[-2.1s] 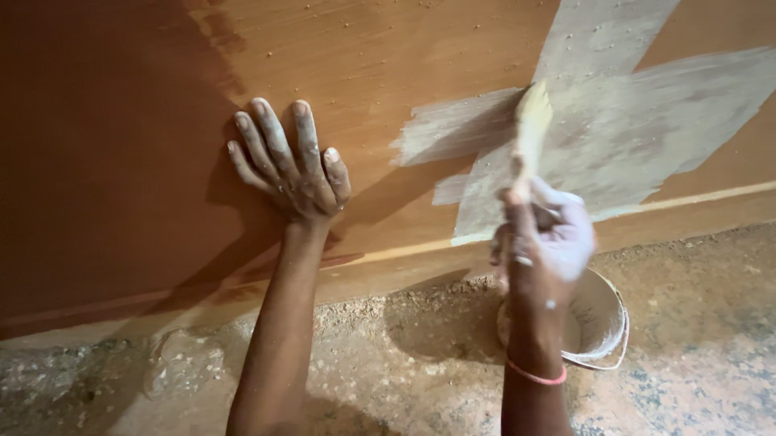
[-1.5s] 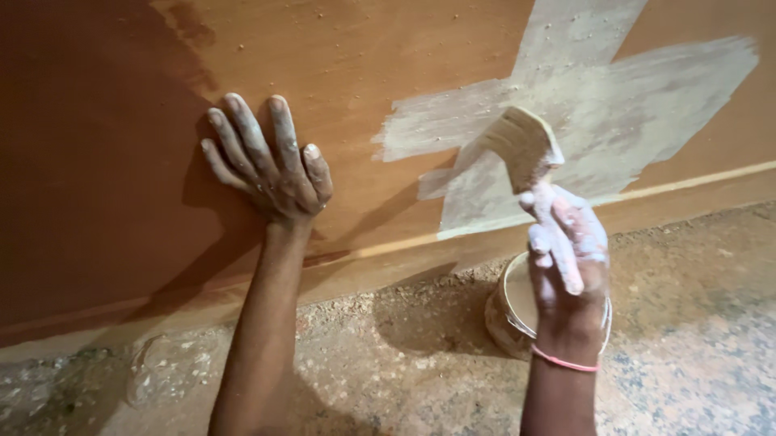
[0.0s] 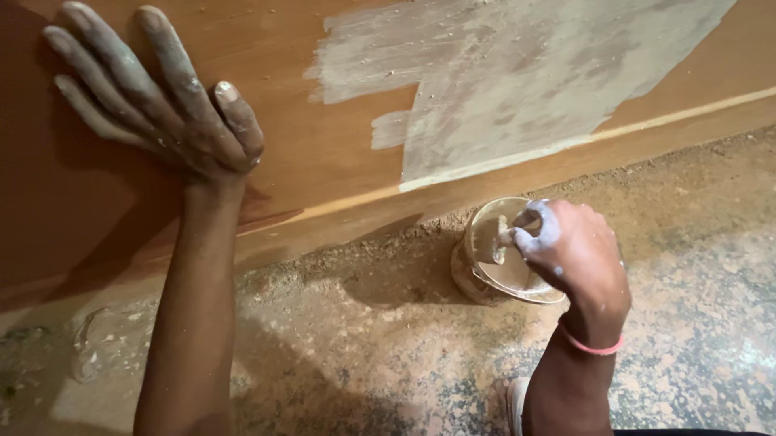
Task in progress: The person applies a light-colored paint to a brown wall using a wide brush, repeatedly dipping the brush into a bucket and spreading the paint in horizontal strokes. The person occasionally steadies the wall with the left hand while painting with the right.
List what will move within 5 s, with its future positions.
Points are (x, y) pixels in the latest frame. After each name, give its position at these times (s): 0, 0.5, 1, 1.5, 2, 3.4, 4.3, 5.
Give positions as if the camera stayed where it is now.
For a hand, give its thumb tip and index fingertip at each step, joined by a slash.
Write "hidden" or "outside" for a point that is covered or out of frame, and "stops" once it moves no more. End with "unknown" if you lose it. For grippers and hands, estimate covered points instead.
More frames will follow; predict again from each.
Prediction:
wide paint brush: (509, 235) (468, 195) (335, 154) (400, 112) (317, 148) (499, 127) (457, 112) (496, 114)
left hand: (214, 83)/(144, 19) (202, 86)/(136, 17) (205, 89)/(154, 23) (201, 93)/(152, 25) (199, 97)/(159, 24) (212, 109)/(160, 28) stops
right hand: (514, 232)/(521, 230) (538, 223)/(537, 192) (393, 204)/(395, 190) (458, 152)/(453, 139) (384, 204)/(387, 192) (541, 207)/(520, 213) (465, 161)/(448, 128) (529, 150)/(493, 138)

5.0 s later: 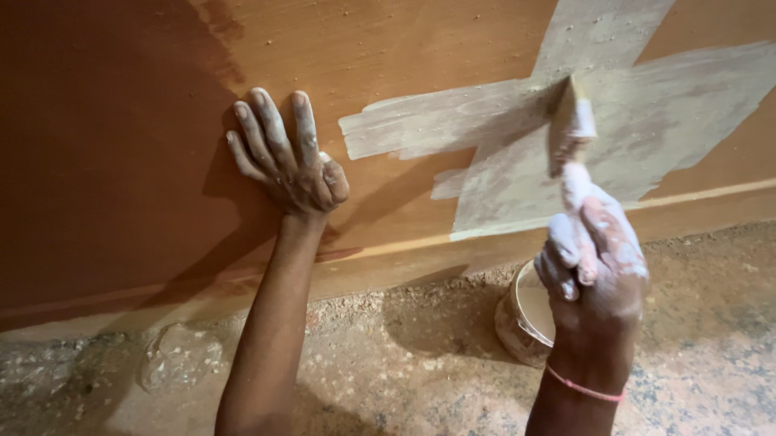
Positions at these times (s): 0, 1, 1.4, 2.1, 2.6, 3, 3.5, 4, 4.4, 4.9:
wide paint brush: (574, 167) (573, 167) (450, 182) (393, 231) (431, 206) (398, 230) (560, 193) (436, 222) (575, 178) (446, 214)
left hand: (321, 153)/(295, 92) (320, 156)/(290, 90) (315, 149)/(293, 89) (306, 147)/(298, 92) (307, 150)/(293, 92) (316, 151)/(293, 90) stops
right hand: (606, 201)/(570, 188) (607, 196)/(568, 180) (491, 220)/(448, 202) (441, 263)/(412, 256) (473, 233)/(446, 226) (448, 268)/(415, 259) (557, 226)/(545, 215) (471, 246)/(448, 247) (576, 216)/(564, 204) (492, 248)/(466, 246)

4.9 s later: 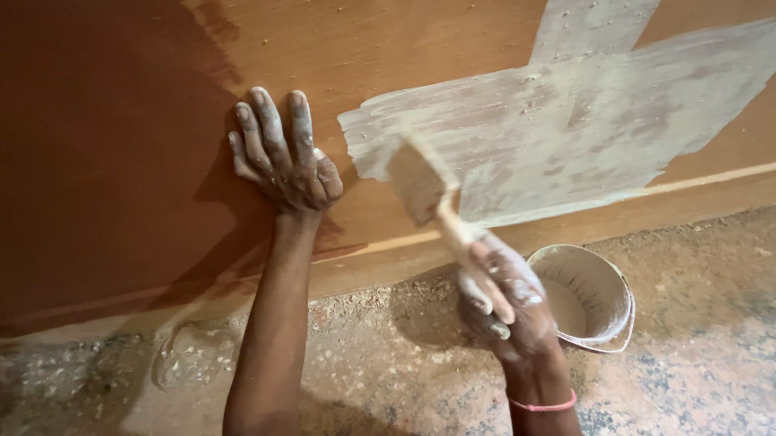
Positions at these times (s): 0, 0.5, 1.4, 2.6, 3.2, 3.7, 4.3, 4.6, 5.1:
wide paint brush: (445, 213) (569, 167) (494, 206) (384, 248) (390, 240) (451, 227) (482, 213) (407, 228) (472, 204)
right hand: (491, 246)/(465, 245) (573, 203)/(565, 186) (489, 235)/(482, 242) (396, 282)/(394, 291) (409, 277)/(401, 275) (452, 257)/(448, 261) (479, 241)/(470, 246) (427, 257)/(420, 268) (474, 231)/(466, 242)

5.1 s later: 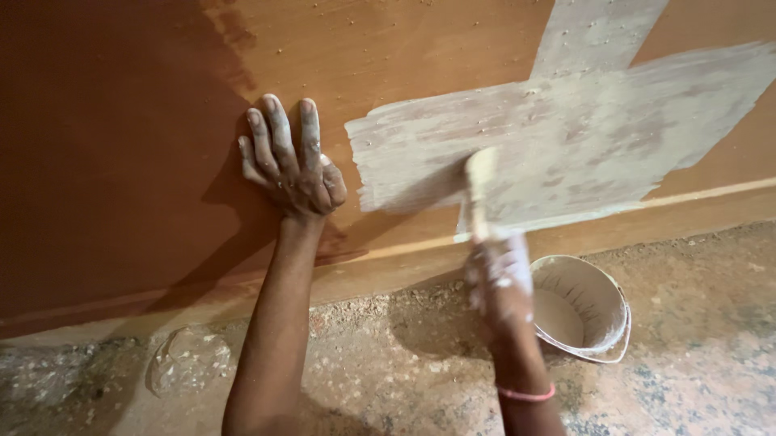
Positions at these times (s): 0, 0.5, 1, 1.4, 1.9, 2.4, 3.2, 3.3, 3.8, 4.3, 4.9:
wide paint brush: (478, 208) (539, 206) (424, 227) (585, 174) (448, 193) (591, 169) (406, 222) (406, 218) (425, 227) (517, 213) (561, 222)
left hand: (319, 153)/(302, 99) (318, 152)/(303, 99) (320, 152)/(303, 99) (321, 153)/(303, 101) (319, 151)/(302, 98) (321, 157)/(301, 99) (312, 156)/(305, 101) (311, 156)/(304, 100) (312, 155)/(303, 99) (377, 158)/(381, 152) (530, 398)/(533, 379)
right hand: (480, 234)/(471, 246) (548, 224)/(537, 227) (452, 252)/(440, 251) (616, 210)/(599, 201) (486, 223)/(464, 214) (596, 197)/(586, 199) (446, 253)/(428, 252) (438, 239)/(422, 242) (440, 245)/(430, 248) (529, 247)/(508, 251) (580, 248)/(562, 255)

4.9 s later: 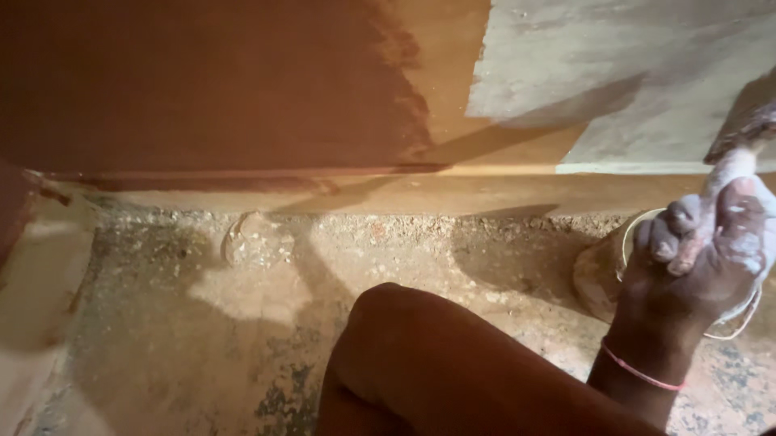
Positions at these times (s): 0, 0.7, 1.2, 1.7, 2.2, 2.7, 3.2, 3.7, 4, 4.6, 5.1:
wide paint brush: (735, 163) (764, 218) (638, 237) (632, 238) (636, 245) (629, 242) (639, 238) (597, 247) (603, 243) (599, 234) (633, 251)
left hand: (652, 347)/(671, 328) (591, 126)/(650, 10) (398, 13)/outside (440, 50)/outside (450, 45)/outside (448, 55)/outside (451, 56)/outside (458, 49)/outside (446, 50)/outside (440, 52)/outside (438, 52)/outside
right hand: (749, 200)/(719, 204) (767, 213)/(775, 234) (659, 232)/(671, 234) (648, 243)/(660, 243) (646, 246)/(660, 243) (645, 248)/(658, 242) (660, 243)/(668, 243) (586, 230)/(594, 227) (588, 227)/(583, 214) (601, 231)/(577, 216) (627, 239)/(618, 234)

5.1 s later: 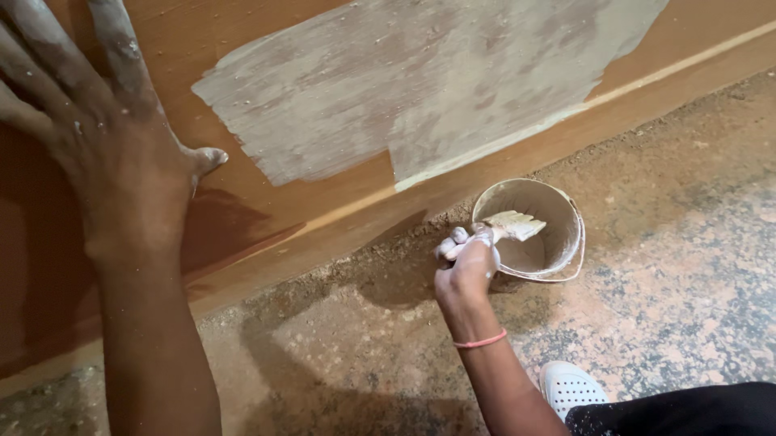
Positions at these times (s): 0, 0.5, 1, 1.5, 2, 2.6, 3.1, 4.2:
wide paint brush: (491, 234) (497, 208) (438, 206) (333, 250) (345, 237) (377, 210) (409, 205) (364, 225)
left hand: (215, 153)/(96, 15) (222, 152)/(101, 9) (231, 154)/(106, 30) (236, 186)/(187, 153) (217, 193)/(175, 159) (225, 187)/(179, 152) (225, 188)/(179, 153) (221, 194)/(178, 156)
right hand: (482, 226)/(473, 224) (493, 207)/(477, 208) (444, 224)/(417, 225) (339, 247)/(332, 273) (354, 237)/(343, 264) (389, 204)/(376, 221) (415, 206)/(396, 215) (371, 229)/(360, 249)

